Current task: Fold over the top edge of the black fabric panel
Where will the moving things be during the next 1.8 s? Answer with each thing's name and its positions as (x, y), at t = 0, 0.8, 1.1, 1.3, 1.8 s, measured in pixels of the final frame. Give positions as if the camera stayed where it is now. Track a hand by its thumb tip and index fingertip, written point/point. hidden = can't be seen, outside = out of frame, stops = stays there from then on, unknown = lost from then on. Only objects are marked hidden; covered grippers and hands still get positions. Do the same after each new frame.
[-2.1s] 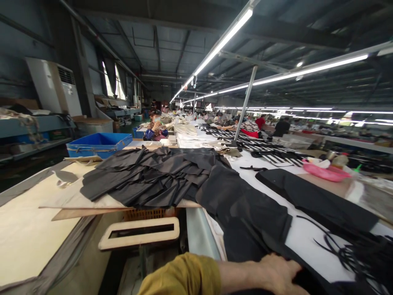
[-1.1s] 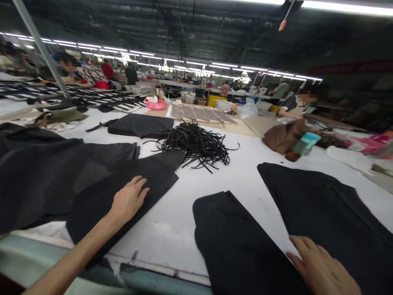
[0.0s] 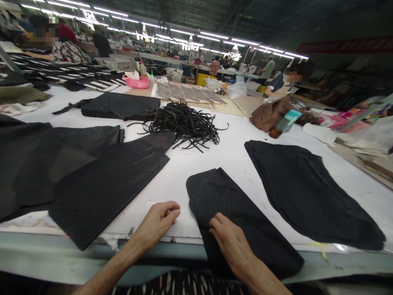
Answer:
black fabric panel with slit: (239, 223) (192, 220) (197, 213) (199, 208) (208, 208)
left hand: (180, 210)/(182, 213) (190, 185)/(194, 189) (195, 183)/(201, 185) (182, 179)/(190, 182) (166, 178)/(170, 176)
right hand: (216, 229)/(212, 236) (201, 200)/(200, 197) (200, 190)/(199, 191) (216, 179)/(209, 186) (246, 173)/(241, 178)

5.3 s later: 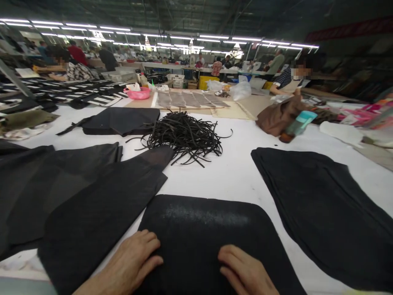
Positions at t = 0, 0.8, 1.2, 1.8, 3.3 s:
black fabric panel with slit: (209, 250) (200, 239) (201, 238) (208, 241) (207, 248)
left hand: (161, 258)/(158, 261) (190, 195)/(185, 199) (185, 189)/(181, 198) (183, 191)/(178, 197) unknown
right hand: (224, 268)/(217, 261) (209, 203)/(214, 205) (210, 187)/(212, 192) (226, 204)/(231, 206) (250, 210)/(249, 210)

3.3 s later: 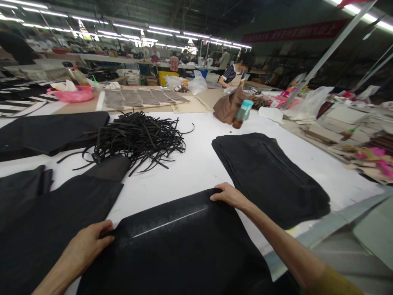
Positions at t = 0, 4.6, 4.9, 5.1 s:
black fabric panel with slit: (178, 254) (113, 242) (150, 247) (141, 255)

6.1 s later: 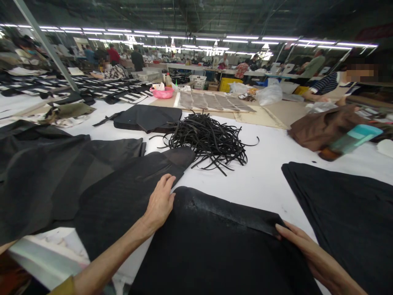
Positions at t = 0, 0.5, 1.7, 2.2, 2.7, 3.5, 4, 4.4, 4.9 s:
black fabric panel with slit: (221, 252) (225, 256) (217, 222) (223, 256) stops
thin black strip: hidden hidden hidden (215, 161) (221, 182) (245, 261) (234, 241) (228, 222) (226, 220)
thin black strip: hidden hidden hidden hidden (225, 195) (250, 273) (291, 281) (283, 275) (273, 267)
left hand: (174, 194)/(178, 179) (180, 216)/(196, 206) (167, 207)/(177, 202) unknown
right hand: (275, 227)/(265, 221) (279, 230)/(268, 218) (273, 218)/(268, 218) (223, 166)/(217, 160) (237, 193)/(238, 202) (281, 270)/outside (293, 255)/(297, 271) (280, 238)/(280, 248) (276, 235)/(280, 246)

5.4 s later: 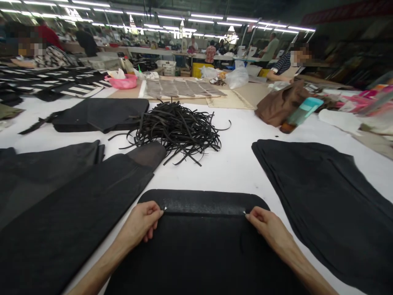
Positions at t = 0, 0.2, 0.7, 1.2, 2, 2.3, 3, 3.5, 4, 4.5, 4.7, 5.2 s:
thin black strip: (241, 241) (241, 241) (241, 241) (241, 241) (241, 241) (241, 241) (241, 241) (241, 241) (241, 241) (241, 241) (231, 244) (204, 253)
left hand: (166, 210)/(161, 218) (164, 211)/(161, 217) (161, 213)/(161, 217) (160, 211)/(158, 214) (167, 229)/(192, 215) (169, 229)/(195, 214) (161, 230)/(181, 214) (188, 233)/(202, 217) (182, 232)/(203, 219) (149, 236)/(169, 223) (172, 248)/(183, 243) (197, 263)/(198, 281)
right hand: (247, 215)/(255, 225) (247, 215)/(256, 226) (248, 215)/(256, 226) (248, 214)/(255, 224) (251, 215)/(254, 223) (251, 215)/(255, 224) (258, 220)/(254, 218) (223, 239)/(208, 213) (265, 243)/(244, 220) (271, 240)/(252, 220) (262, 237)/(251, 224) (214, 244)/(213, 254)

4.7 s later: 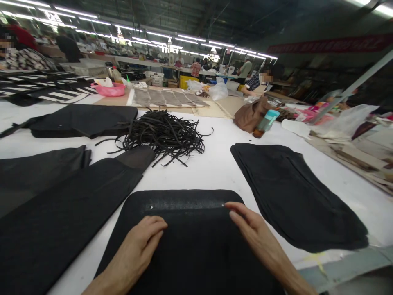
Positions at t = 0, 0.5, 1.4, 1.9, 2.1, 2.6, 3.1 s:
thin black strip: (212, 228) (188, 232) (190, 202) stops
left hand: (161, 231)/(170, 228) (181, 236)/(182, 251) (150, 202)/(151, 205) (147, 203)/(148, 206) stops
right hand: (231, 212)/(225, 206) (195, 221)/(195, 230) (221, 199)/(226, 207) (219, 199)/(224, 206) stops

